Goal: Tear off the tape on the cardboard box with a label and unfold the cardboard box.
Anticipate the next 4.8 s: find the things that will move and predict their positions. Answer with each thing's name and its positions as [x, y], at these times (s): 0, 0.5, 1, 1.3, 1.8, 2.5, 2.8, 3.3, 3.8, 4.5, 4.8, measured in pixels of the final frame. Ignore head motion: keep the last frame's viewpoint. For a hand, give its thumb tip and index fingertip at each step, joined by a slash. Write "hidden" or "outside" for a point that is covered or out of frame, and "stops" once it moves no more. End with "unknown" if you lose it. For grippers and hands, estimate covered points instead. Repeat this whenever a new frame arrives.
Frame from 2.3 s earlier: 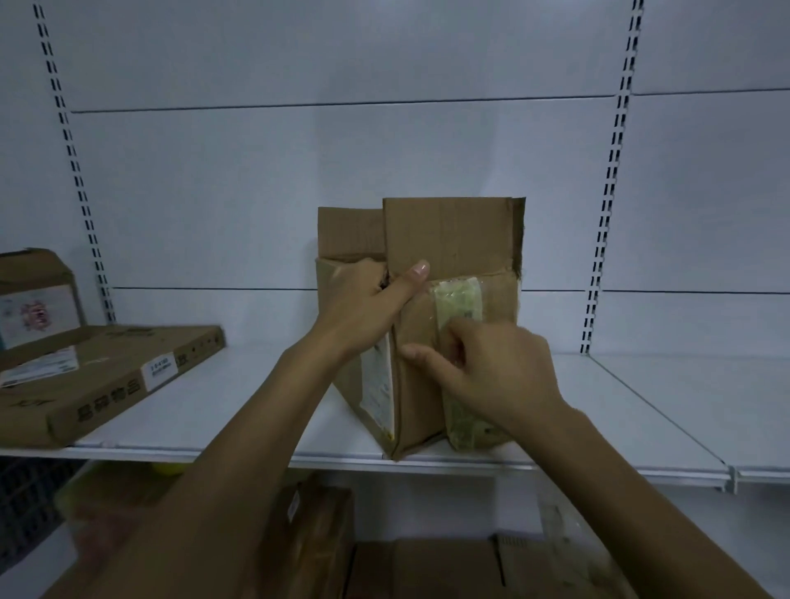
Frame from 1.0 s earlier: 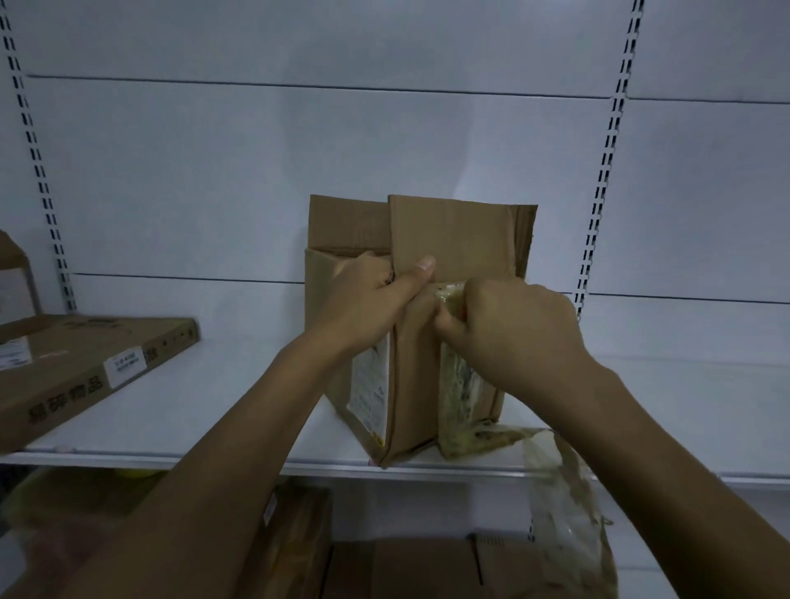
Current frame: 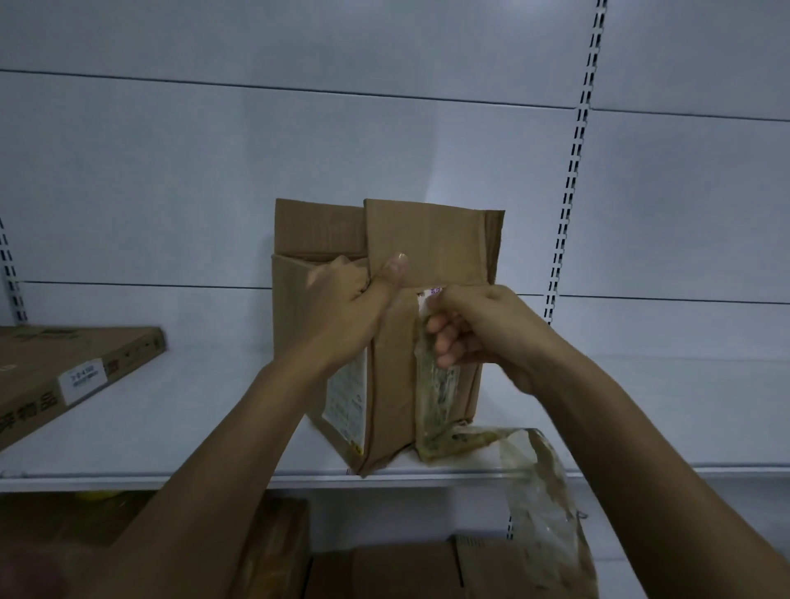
brown cardboard box with shipping label: [388, 331] [398, 330] [398, 331] [400, 331] [402, 330] [414, 330] [412, 330] [407, 325] [404, 322] [403, 301] [355, 241]
yellowish clear packing tape strip: [442, 408] [446, 413] [445, 415] [447, 413] [450, 378] [472, 435] [477, 488] [472, 460] [445, 438] [481, 547] [493, 448]
left hand: [400, 253]/[392, 306] [434, 277]/[432, 303] [440, 286]/[436, 277] [444, 293]/[437, 304] [429, 286]/[413, 294] [417, 295]/[401, 333] [413, 292]/[369, 314] [449, 356]/[351, 270] [444, 353]/[354, 279] [411, 325]/[324, 258] [355, 249]/[235, 205]
right hand: [426, 298]/[428, 329] [454, 289]/[436, 354] [451, 310]/[449, 354] [469, 328]/[462, 374] [470, 362]/[447, 408] [487, 464]/[457, 515] [491, 559]/outside [469, 555]/[473, 558] [470, 462]/[479, 436] outside [570, 502]/[535, 446]

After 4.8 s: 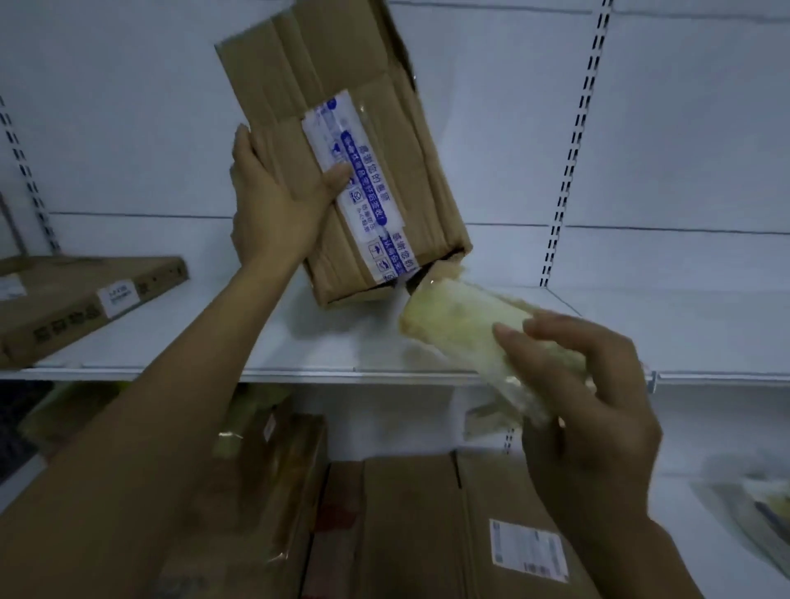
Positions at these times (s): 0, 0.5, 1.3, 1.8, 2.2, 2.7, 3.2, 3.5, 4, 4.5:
brown cardboard box with shipping label: [355, 154] [297, 209] [290, 201] [284, 219] [279, 212] [272, 219] [279, 211] [281, 214] [292, 205] [343, 153]
yellowish clear packing tape strip: [475, 333] [361, 349] [392, 400] [384, 442] [400, 367] [413, 483] [427, 452] [387, 391] [412, 359] [401, 212]
left hand: [354, 159]/[240, 120] [208, 241]/[191, 180] [333, 278]/[321, 247] [332, 329]/[316, 382] [350, 330]/[333, 367] [328, 332]/[330, 357] [369, 346]/[358, 319] [357, 348]/[355, 315] [350, 347]/[357, 346] [308, 335]/[322, 330]
right hand: [538, 372]/[509, 324] [398, 305]/[389, 266] [483, 377]/[422, 384] [458, 373]/[410, 429] [271, 409]/[328, 411] [436, 446]/[443, 471] [388, 303]/[413, 355] [341, 337]/[364, 357] [395, 253]/[411, 268] [424, 53]/[432, 56]

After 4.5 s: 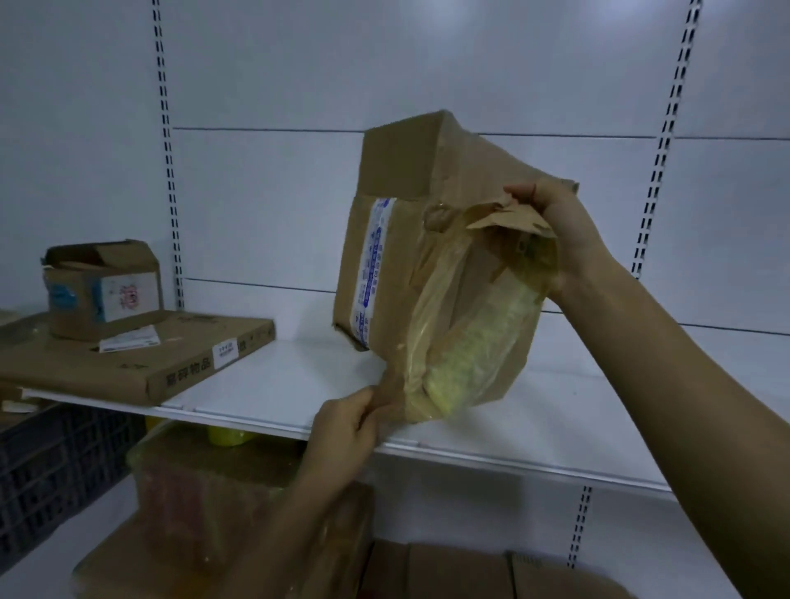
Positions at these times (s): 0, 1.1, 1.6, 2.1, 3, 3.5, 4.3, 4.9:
brown cardboard box with shipping label: [426, 253] [487, 317] [489, 315] [530, 318] [439, 278] [432, 311] [497, 345] [497, 345]
yellowish clear packing tape strip: [475, 309] [554, 502] [666, 468] [470, 388] [625, 379] [523, 455] [496, 583] outside
left hand: [381, 406]/[392, 403] [501, 395]/[430, 303] [491, 367]/[442, 317] [409, 350]/[397, 324] [414, 261]/[379, 189] [433, 339]/[386, 287] [496, 532]/[506, 524] outside/[633, 591]
right hand: [503, 191]/[511, 197] [467, 398]/[496, 360] [500, 359]/[502, 354] [451, 269]/[451, 297] [702, 280]/[702, 302] [572, 355]/[564, 382] outside/[511, 542] outside

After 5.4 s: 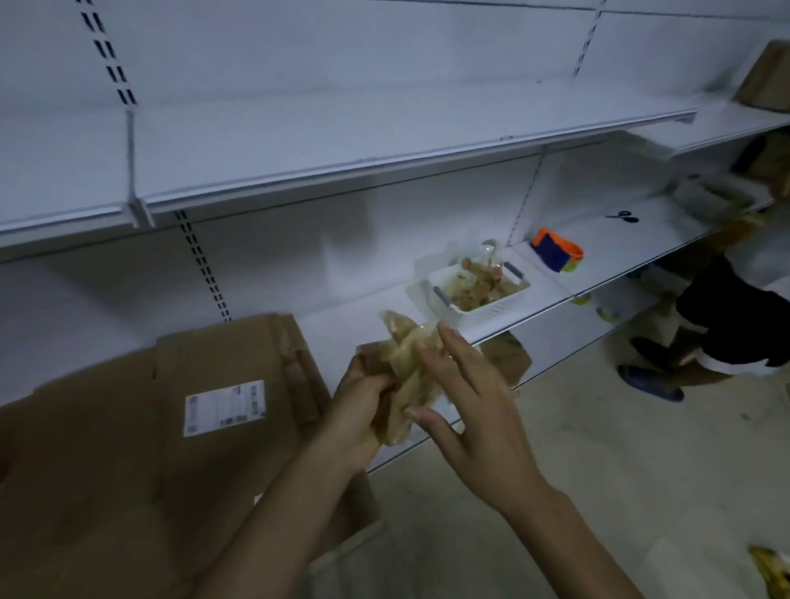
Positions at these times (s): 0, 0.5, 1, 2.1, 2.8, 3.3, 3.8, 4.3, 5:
yellowish clear packing tape strip: [407, 371] [430, 336] [449, 321] [475, 276] stops
left hand: [404, 363]/[411, 347] [428, 304]/[439, 305] [471, 260]/[481, 266] [452, 275]/[424, 250] unknown
right hand: [409, 400]/[420, 336] [436, 307]/[442, 276] [473, 289]/[462, 264] [463, 261]/[451, 246] outside unknown

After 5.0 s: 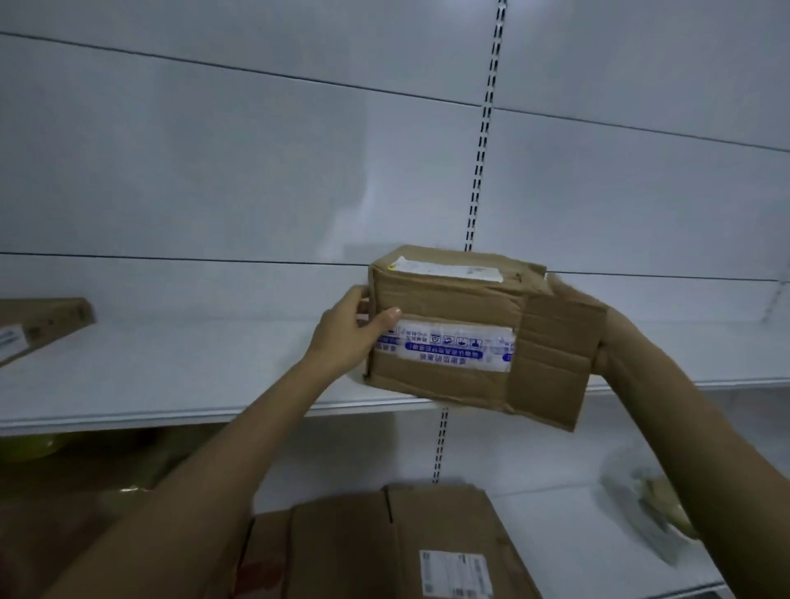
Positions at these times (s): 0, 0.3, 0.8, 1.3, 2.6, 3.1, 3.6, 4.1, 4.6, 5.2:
brown cardboard box with shipping label: [481, 336] [506, 332] [506, 321] [510, 318] [467, 321] [457, 323] [453, 327] [453, 328] [466, 334] [468, 333]
white tape strip with blue print: [444, 345] [444, 345] [444, 345] [444, 345] [518, 327] [521, 331] [527, 334] [526, 337] [588, 369] [581, 384]
left hand: [399, 304]/[380, 293] [434, 309]/[404, 307] [417, 352]/[401, 313] [495, 382]/[477, 324] [454, 346]/[468, 348] [458, 356]/[471, 356] [461, 362]/[465, 346] [458, 357]/[469, 356] [455, 341]/[456, 339] [455, 339]/[449, 345]
right hand: [551, 272]/[524, 305] [616, 266]/[627, 272] [505, 276]/[504, 276] [531, 286]/[505, 284] [474, 368]/[487, 359] [473, 352]/[486, 350] [479, 369]/[497, 366] [483, 354]/[498, 341] [629, 392]/[619, 385] [562, 387]/[589, 421]

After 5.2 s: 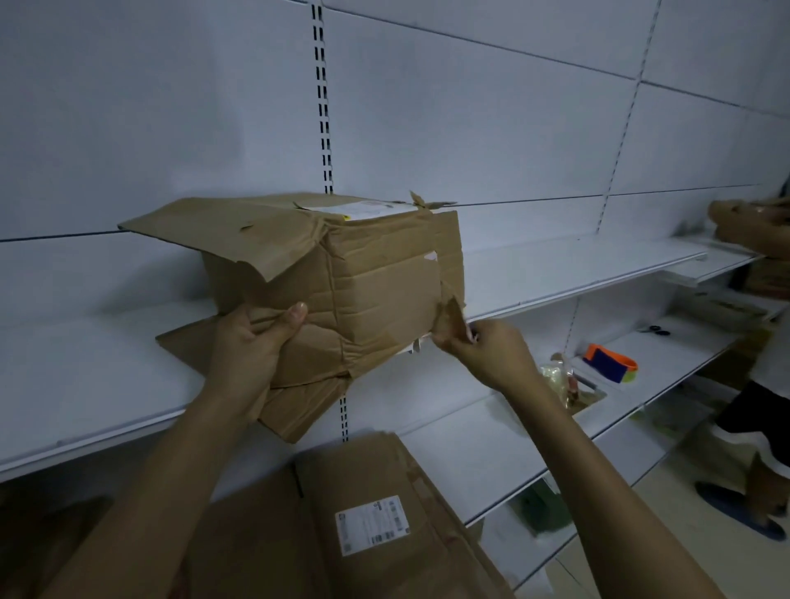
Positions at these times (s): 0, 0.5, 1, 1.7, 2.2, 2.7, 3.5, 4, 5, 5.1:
brown cardboard box with shipping label: [327, 290] [324, 263] [352, 271] [404, 272] [404, 272] [404, 272] [404, 272] [394, 274] [383, 275] [369, 268]
white tape strip with blue print: [453, 321] [478, 397] [422, 387] [504, 378] [564, 387] [567, 396] hidden hidden hidden hidden
left hand: [305, 301]/[303, 309] [299, 278]/[269, 261] [372, 329]/[326, 272] [542, 362]/[521, 339] [589, 396]/[575, 374] [573, 410]/[556, 386] [556, 269]/[561, 246] [413, 250]/[288, 251] [372, 336]/[375, 296] [348, 337]/[338, 297]
right hand: [436, 328]/[465, 356] [470, 394]/[453, 409] [442, 362]/[394, 376] [509, 375]/[510, 396] [572, 379]/[572, 385] [559, 400]/[561, 407] [568, 263]/[561, 254] [422, 253]/[400, 221] [491, 212]/[480, 226] [487, 187]/[476, 189]

